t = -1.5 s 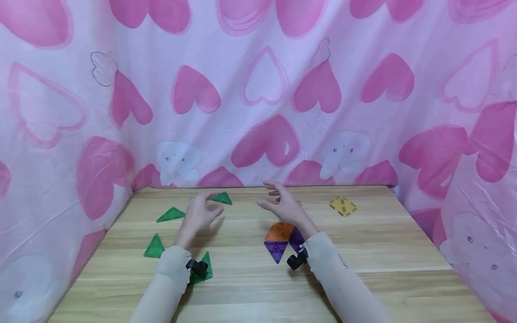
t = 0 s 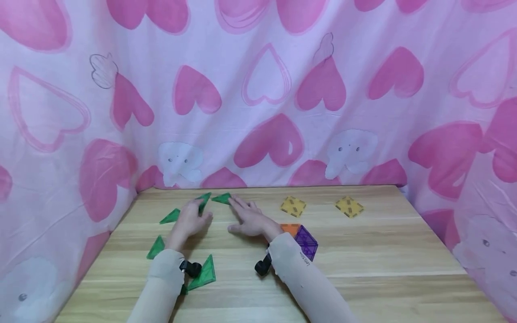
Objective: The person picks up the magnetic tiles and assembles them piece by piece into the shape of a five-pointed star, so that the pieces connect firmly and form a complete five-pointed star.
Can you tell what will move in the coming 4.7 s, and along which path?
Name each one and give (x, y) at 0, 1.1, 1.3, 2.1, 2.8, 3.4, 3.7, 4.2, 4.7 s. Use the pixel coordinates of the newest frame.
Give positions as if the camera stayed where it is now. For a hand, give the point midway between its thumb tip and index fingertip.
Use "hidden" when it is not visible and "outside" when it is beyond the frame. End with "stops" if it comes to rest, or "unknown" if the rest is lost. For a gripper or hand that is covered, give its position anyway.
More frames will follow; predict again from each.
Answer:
green triangular magnetic tile: (204, 201) (221, 211) (224, 211) (232, 210) stops
green triangular magnetic tile: (223, 198) (241, 209) (241, 208) (240, 209) (240, 209) (246, 208) stops
left hand: (206, 206) (222, 217) (225, 217) (231, 219) (232, 215) (211, 204) (186, 202) (171, 216) (162, 234)
right hand: (228, 213) (239, 212) (239, 211) (239, 212) (240, 212) (245, 211) (243, 204) (219, 210) (199, 224)

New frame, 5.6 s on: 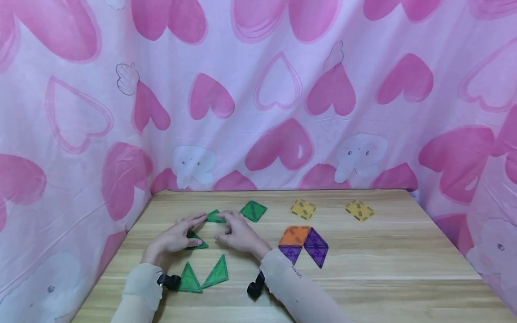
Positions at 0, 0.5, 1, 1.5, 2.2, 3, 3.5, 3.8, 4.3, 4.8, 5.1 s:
green triangular magnetic tile: (214, 216) (216, 220) (216, 223) stops
green triangular magnetic tile: (197, 241) (198, 239) (201, 235) (205, 232) stops
left hand: (204, 230) (200, 225) (202, 236) (206, 230) (209, 232) (211, 232) (200, 229) (195, 239) (193, 265) (195, 285) (203, 282)
right hand: (214, 227) (219, 231) (219, 233) (216, 232) (216, 234) (216, 231) (221, 230) (223, 235) (225, 249) (220, 269) (219, 272)

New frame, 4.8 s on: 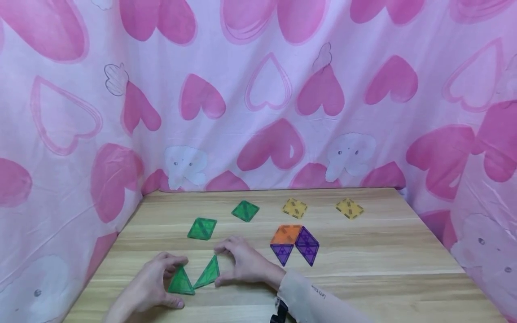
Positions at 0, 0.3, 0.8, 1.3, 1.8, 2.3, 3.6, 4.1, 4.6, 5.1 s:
green triangular magnetic tile: (181, 284) (186, 281) (198, 277) (199, 276) (200, 274) (193, 275) stops
green triangular magnetic tile: (210, 274) (210, 274) (211, 272) (211, 271) (211, 271) (205, 263) stops
orange and purple magnetic tile assembly: (295, 243) (295, 243) (295, 243) (295, 243) (295, 243) (295, 243) (282, 245) stops
left hand: (187, 285) (195, 282) (208, 277) (209, 277) (211, 270) (236, 243) (274, 248) (271, 243) (271, 246) (273, 248)
right hand: (212, 269) (211, 271) (207, 274) (207, 275) (230, 240) (284, 220) (299, 237) stops

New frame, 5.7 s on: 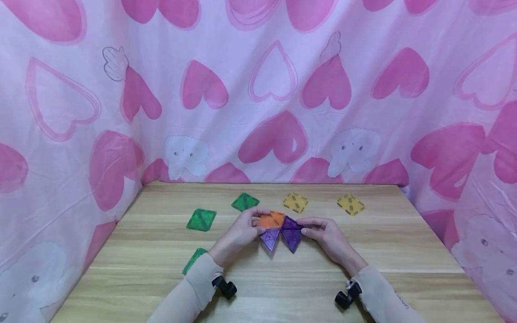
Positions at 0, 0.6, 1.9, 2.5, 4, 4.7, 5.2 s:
orange and purple magnetic tile assembly: (280, 230) (280, 235) (279, 238) (278, 239) (277, 240) (277, 240) (273, 244)
yellow patterned magnetic tile diamond: (351, 205) (351, 205) (351, 205) (351, 205) (349, 204) (337, 216) (327, 222)
left hand: (268, 224) (279, 232) (277, 238) (275, 238) stops
right hand: (300, 228) (297, 234) (290, 238) (313, 215) (358, 207) (347, 214) (337, 220)

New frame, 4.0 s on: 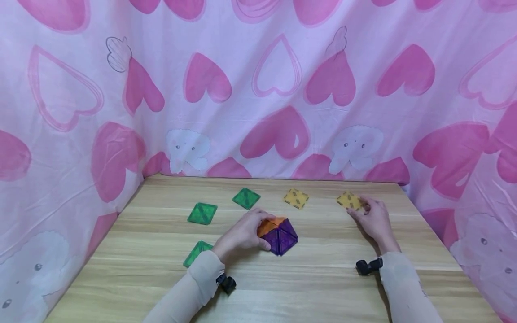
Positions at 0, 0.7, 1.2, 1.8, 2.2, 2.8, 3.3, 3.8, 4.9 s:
yellow patterned magnetic tile diamond: (350, 201) (338, 212) (328, 218) (320, 223) (320, 223) (318, 223) (317, 224) (316, 224) (299, 228)
left hand: (274, 233) (274, 234) (273, 234) (303, 221) (313, 222) (311, 226) (307, 226) (304, 217) (284, 229)
right hand: (358, 204) (348, 211) (337, 216) (329, 222) (329, 222) (329, 222) (327, 222) (328, 221) (312, 222)

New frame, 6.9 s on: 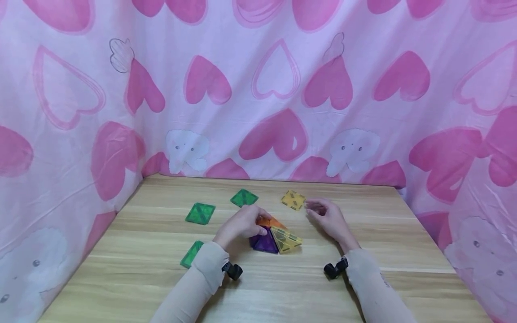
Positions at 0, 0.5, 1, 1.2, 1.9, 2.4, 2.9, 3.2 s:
yellow patterned magnetic tile diamond: (293, 200) (296, 202) (294, 212) stops
left hand: (270, 227) (269, 229) (270, 232) (276, 225) (286, 218) (282, 219) (281, 217) (282, 214)
right hand: (308, 208) (301, 215) (307, 220) (306, 220) (303, 216) stops

